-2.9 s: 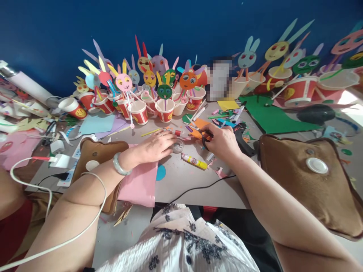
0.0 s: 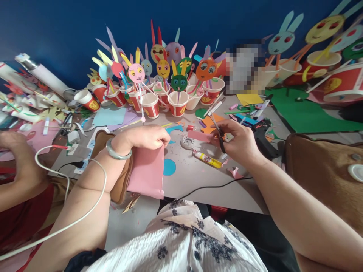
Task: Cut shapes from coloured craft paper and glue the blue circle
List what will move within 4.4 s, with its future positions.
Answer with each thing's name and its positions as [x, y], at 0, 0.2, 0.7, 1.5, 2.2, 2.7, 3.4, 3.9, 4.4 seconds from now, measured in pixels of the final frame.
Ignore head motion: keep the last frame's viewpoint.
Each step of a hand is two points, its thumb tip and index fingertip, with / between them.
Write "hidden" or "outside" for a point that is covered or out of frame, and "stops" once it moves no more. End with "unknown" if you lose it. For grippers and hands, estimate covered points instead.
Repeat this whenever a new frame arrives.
black-handled scissors: [219, 133] [221, 133] [220, 133] [221, 136] [220, 132] [228, 127] [222, 132] [225, 130] [228, 128]
left hand: [157, 141]/[160, 149] [153, 144]/[154, 152] [157, 142]/[160, 150] [192, 136]/[192, 139] [190, 134]/[196, 130] [194, 139]/[187, 140] [195, 144]/[189, 147] [196, 140]/[184, 146] [195, 135]/[187, 142]
right hand: [211, 136]/[213, 129] [211, 136]/[213, 129] [211, 136]/[213, 128] [206, 139]/[211, 130] [201, 142]/[209, 131] [207, 136]/[215, 127] [202, 142]/[210, 132] [203, 141]/[211, 130] [206, 136]/[215, 128]

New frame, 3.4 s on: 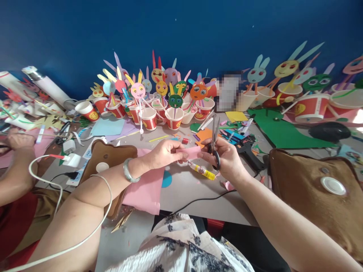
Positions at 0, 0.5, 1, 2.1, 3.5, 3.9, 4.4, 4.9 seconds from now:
black-handled scissors: [214, 146] [216, 145] [219, 143] [220, 142] [215, 145] [209, 149] [203, 152] [209, 148]
left hand: [190, 156]/[185, 158] [191, 152]/[180, 158] [190, 148]/[182, 154] [184, 148]/[188, 144] [192, 155]/[185, 151] [190, 151]/[185, 150] [196, 156]/[195, 157] [197, 155]/[189, 160]
right hand: [197, 154]/[203, 145] [197, 153]/[204, 143] [200, 149]/[207, 142] [202, 146]/[207, 141] [198, 151]/[204, 145] [192, 158]/[196, 149] [188, 163]/[193, 151] [192, 157]/[198, 146]

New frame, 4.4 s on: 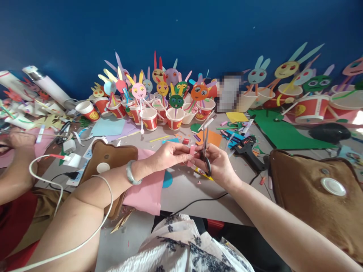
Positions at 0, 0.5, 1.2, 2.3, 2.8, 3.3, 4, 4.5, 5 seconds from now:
black-handled scissors: [204, 153] [210, 149] [212, 149] [210, 149] [209, 149] [204, 152] stops
left hand: [197, 157]/[196, 157] [198, 156]/[190, 160] [202, 164]/[190, 168] [200, 168]/[188, 167] [198, 156]/[186, 158] [199, 156]/[186, 159] [197, 153]/[188, 160] [194, 150]/[185, 156] [189, 144]/[184, 155]
right hand: [189, 164]/[194, 152] [193, 157]/[200, 146] [196, 154]/[202, 146] [195, 155]/[200, 148] [193, 156]/[199, 148] [189, 160]/[194, 152] [187, 162]/[193, 153] stops

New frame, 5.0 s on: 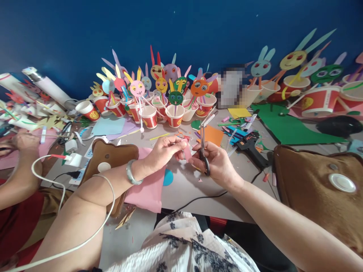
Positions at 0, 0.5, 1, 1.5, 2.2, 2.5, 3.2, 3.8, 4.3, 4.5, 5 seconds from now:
left hand: [189, 141]/[184, 152] [197, 150]/[184, 156] [198, 147]/[187, 155] [197, 150]/[185, 156] [192, 143]/[182, 149] [191, 140]/[183, 147] [193, 150]/[190, 151] [188, 144]/[185, 153] [193, 153]/[188, 157] stops

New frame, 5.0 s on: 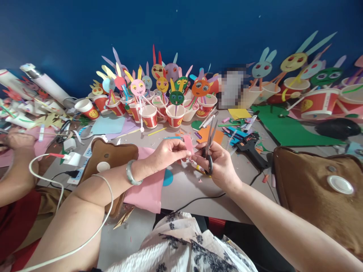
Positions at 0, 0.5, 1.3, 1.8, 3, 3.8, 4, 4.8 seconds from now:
black-handled scissors: [208, 150] [206, 151] [202, 154] [203, 154] [205, 151] [205, 152] [205, 152] [206, 149]
small pink paper strip: [189, 145] [190, 147] [188, 152] [188, 152] [189, 149] [190, 153] [191, 153] [184, 142]
left hand: [194, 153]/[188, 156] [193, 155]/[189, 157] [187, 158]/[191, 160] [186, 158]/[191, 159] [185, 139]/[183, 143] [193, 153]/[184, 160] [193, 154]/[186, 159] [183, 138]/[180, 144]
right hand: [190, 158]/[198, 149] [189, 157]/[196, 148] [186, 164]/[193, 152] [188, 166]/[194, 152] [191, 159]/[196, 151] stops

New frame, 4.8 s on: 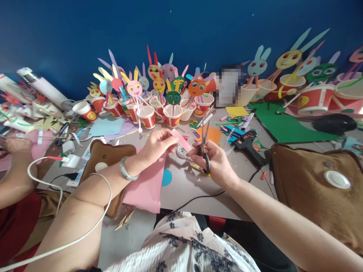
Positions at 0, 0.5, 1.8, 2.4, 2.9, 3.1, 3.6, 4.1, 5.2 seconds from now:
black-handled scissors: [204, 148] [203, 149] [191, 157] stops
small pink paper strip: [181, 141] [186, 149] [179, 133] stops
left hand: [180, 137]/[177, 144] [186, 140]/[182, 152] [184, 140]/[181, 142] [184, 143]/[181, 142] [185, 144]/[179, 144] [185, 144]/[179, 144] [186, 143]/[180, 144] [186, 143]/[180, 144] [184, 140]/[181, 144]
right hand: [189, 156]/[194, 147] [187, 157]/[193, 148] [182, 164]/[184, 158] [180, 167]/[183, 161] [181, 167]/[184, 162] stops

